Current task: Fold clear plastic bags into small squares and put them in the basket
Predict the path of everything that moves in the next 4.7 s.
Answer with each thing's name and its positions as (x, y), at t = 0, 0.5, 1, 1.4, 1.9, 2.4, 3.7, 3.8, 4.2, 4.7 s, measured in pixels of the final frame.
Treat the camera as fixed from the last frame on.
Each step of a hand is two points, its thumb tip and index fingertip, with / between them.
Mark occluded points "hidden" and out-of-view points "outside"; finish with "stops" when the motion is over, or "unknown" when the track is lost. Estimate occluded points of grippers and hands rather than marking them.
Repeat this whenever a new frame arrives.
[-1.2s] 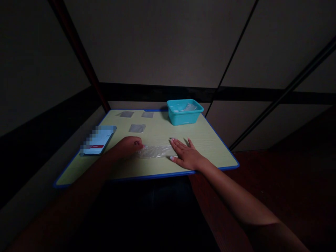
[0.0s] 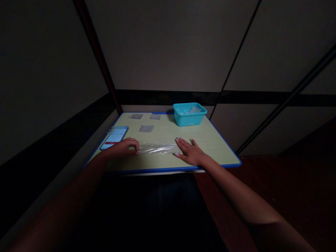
left hand: (139, 153)/(137, 153) (175, 157)/(175, 144) (193, 157)/(186, 144) (182, 163)/(174, 150) (162, 165)/(156, 154) (136, 156)/(138, 152) (140, 147)/(136, 145) (138, 150)/(134, 150) (138, 151)/(134, 153) (138, 152)/(135, 148)

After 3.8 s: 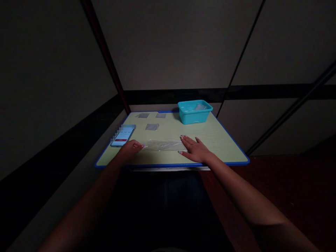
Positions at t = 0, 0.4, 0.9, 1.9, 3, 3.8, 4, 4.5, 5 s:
left hand: (145, 146)/(141, 147) (144, 147)/(141, 149) (144, 148)/(141, 145) (204, 148)/(195, 137) (163, 152)/(158, 143) (152, 158)/(156, 153) (155, 159)/(159, 154) (156, 157)/(160, 150) (142, 154)/(146, 148)

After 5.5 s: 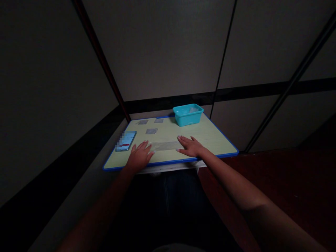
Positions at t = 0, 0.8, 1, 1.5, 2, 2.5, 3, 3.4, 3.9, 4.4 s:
clear plastic bag: (165, 146) (170, 146) (169, 147) (174, 146) (174, 146) (175, 146) (172, 145) stops
left hand: (152, 151)/(151, 146) (165, 147)/(160, 141) (157, 147)/(151, 141) (175, 139)/(172, 129) (175, 146)/(173, 132) (172, 140)/(172, 129) (144, 117)/(154, 121) (147, 117)/(144, 126) (151, 119)/(148, 127) (147, 119)/(146, 126)
right hand: (177, 150)/(177, 138) (178, 147)/(177, 137) (177, 147)/(177, 137) (179, 138)/(177, 129) (176, 142)/(173, 132) (182, 143)/(180, 130) (185, 130)/(186, 130) (187, 128)/(189, 130) (188, 127)/(191, 129) (190, 125)/(193, 130)

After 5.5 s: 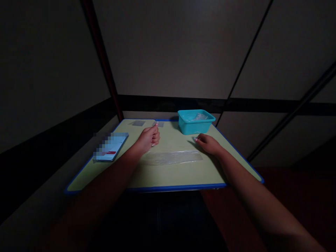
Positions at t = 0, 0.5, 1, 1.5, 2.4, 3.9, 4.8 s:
clear plastic bag: (172, 157) (179, 158) (178, 158) (178, 158) (179, 156) stops
left hand: (159, 123)/(153, 134) (176, 165)/(182, 151) (177, 155)/(175, 159) (176, 155)/(176, 160) (179, 157)/(180, 161) (179, 159)/(181, 160) (178, 160)/(182, 158)
right hand: (195, 140)/(198, 142) (193, 156)/(195, 149) (194, 154)/(196, 152) (194, 154)/(199, 155) (194, 140)/(198, 146) (195, 143)/(198, 146) (196, 138)/(199, 142)

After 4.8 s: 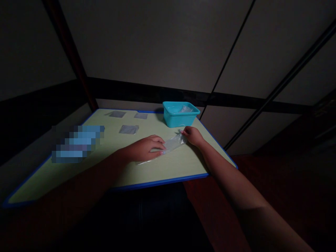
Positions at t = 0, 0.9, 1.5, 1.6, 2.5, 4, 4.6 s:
clear plastic bag: (164, 148) (164, 148) (169, 147) (170, 147) (172, 141) (159, 140) (157, 147)
left hand: (162, 153)/(167, 151) (162, 145)/(164, 143) (170, 157)/(171, 152) (170, 157)/(171, 152) (169, 157)/(171, 152) (167, 155)/(172, 149) (153, 144)/(161, 148)
right hand: (181, 131)/(184, 135) (181, 130)/(184, 135) (182, 130)/(185, 134) (182, 129)/(185, 134) (176, 121)/(180, 127) (164, 155)/(162, 130) (165, 149)/(165, 130)

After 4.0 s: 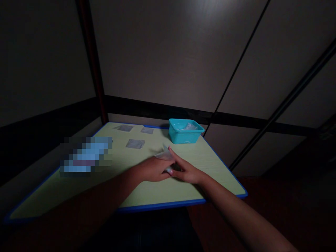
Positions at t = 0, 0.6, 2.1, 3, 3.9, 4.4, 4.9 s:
clear plastic bag: (165, 157) (162, 165) (157, 165) (158, 167) (157, 168) (157, 168) (156, 172)
left hand: (172, 174)/(177, 168) (158, 161)/(166, 165) (161, 154)/(163, 159) (165, 163)/(161, 167) (162, 164)/(156, 165) (154, 171)/(154, 165) (159, 169)/(153, 168)
right hand: (170, 173)/(168, 147) (170, 167)/(170, 147) (169, 169)/(161, 157) (171, 168)/(166, 157) (174, 168)/(164, 152) (174, 169)/(163, 153) (166, 180)/(158, 160)

